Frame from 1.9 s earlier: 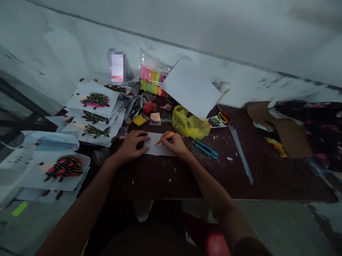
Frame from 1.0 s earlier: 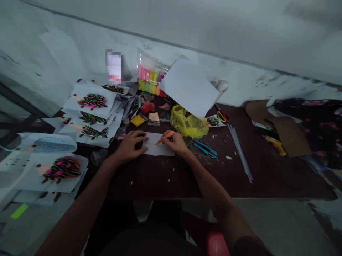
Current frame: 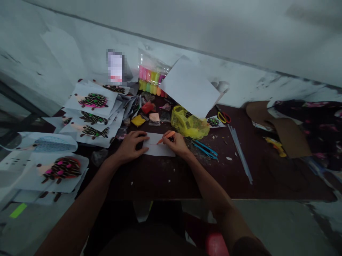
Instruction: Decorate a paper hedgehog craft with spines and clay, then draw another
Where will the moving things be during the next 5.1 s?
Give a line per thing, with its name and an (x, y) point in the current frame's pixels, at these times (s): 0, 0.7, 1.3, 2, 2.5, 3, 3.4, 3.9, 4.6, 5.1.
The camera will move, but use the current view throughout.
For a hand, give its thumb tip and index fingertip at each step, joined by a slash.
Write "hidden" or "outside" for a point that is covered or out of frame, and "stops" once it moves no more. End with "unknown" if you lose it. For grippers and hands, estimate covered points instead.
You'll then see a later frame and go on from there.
orange marker pen: (166, 137) (167, 137) (168, 136) (168, 136) (169, 136) (171, 135) (172, 136) (172, 136) (175, 136) (176, 137)
right hand: (164, 138)/(162, 143) (164, 136)/(162, 141) (165, 136)/(163, 141) (165, 135)/(164, 139) (166, 136)/(165, 139) (168, 135)/(167, 137) (169, 135)/(168, 137) (169, 136)/(168, 138) (172, 136)/(171, 140) (174, 137)/(172, 141)

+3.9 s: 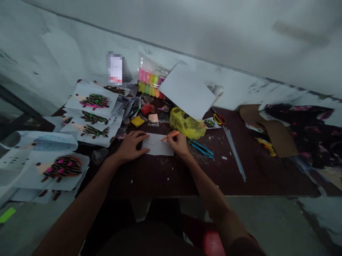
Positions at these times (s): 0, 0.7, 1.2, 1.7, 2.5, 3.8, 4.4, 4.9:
orange marker pen: (170, 136) (173, 136) (175, 137) (176, 139) (178, 141) (173, 140) (158, 140) (156, 141)
right hand: (167, 136)/(167, 138) (170, 136)/(169, 140) (172, 137)/(171, 141) (174, 138)/(172, 141) (175, 141)/(173, 144) (170, 140)/(168, 143) (154, 140)/(152, 142) (152, 141)/(151, 143)

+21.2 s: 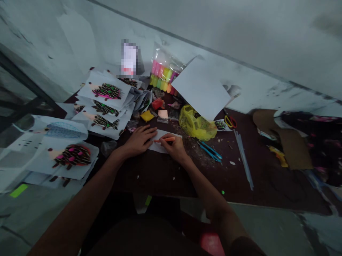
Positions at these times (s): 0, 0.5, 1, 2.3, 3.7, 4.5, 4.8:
orange marker pen: (165, 140) (165, 140) (165, 140) (168, 142) (171, 143) (172, 143) (174, 144)
right hand: (159, 138)/(158, 142) (160, 139)/(159, 143) (159, 139)/(158, 143) (162, 140)/(161, 144) (166, 142)/(164, 145) stops

